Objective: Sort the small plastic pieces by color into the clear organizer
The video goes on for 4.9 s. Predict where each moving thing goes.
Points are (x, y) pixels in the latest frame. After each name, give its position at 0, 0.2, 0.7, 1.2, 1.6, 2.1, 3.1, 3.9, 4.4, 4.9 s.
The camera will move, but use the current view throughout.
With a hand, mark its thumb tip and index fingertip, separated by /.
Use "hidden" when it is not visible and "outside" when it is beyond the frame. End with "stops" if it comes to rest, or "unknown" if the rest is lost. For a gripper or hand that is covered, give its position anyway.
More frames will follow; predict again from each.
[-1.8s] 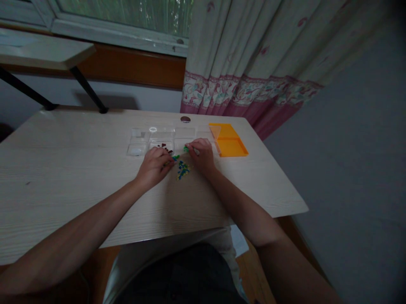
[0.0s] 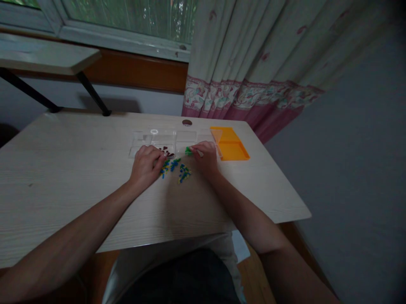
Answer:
left hand: (166, 156)/(165, 159) (167, 159)/(166, 160) (167, 162)/(167, 162) (173, 169)/(175, 158) (177, 170)/(178, 162) (175, 171)/(175, 167) (175, 172)/(173, 166) (174, 167)/(171, 167) (172, 159)/(171, 160) (172, 159)/(171, 161)
right hand: (189, 148)/(189, 149) (194, 147)/(193, 148) (195, 146)/(193, 148) (189, 150)/(187, 152) (188, 151)/(186, 153) (187, 150)/(187, 153) (188, 150)/(187, 152) (188, 150)/(188, 153) (176, 163)/(173, 160) (176, 162)/(173, 160)

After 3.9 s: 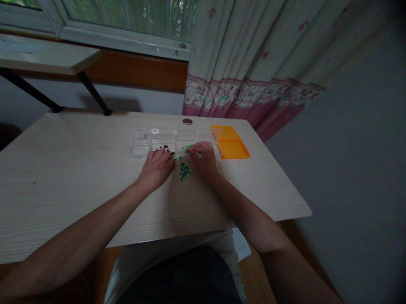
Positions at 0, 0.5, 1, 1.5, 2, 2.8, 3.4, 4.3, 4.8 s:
small green plastic piece: (176, 159) (174, 158) (174, 158) (189, 149) (189, 148) hidden hidden hidden hidden
left hand: (175, 166)/(172, 166) (172, 158)/(172, 159) (172, 158)/(171, 160) (167, 154)/(168, 155) (167, 155)/(168, 156) (172, 168)/(168, 160) (171, 168)/(170, 163) (175, 168)/(170, 163) (175, 168)/(171, 163)
right hand: (189, 149)/(188, 152) (177, 162)/(174, 159) (176, 161)/(173, 159) (189, 149)/(188, 148) (191, 147)/(190, 147) (194, 145)/(192, 147) stops

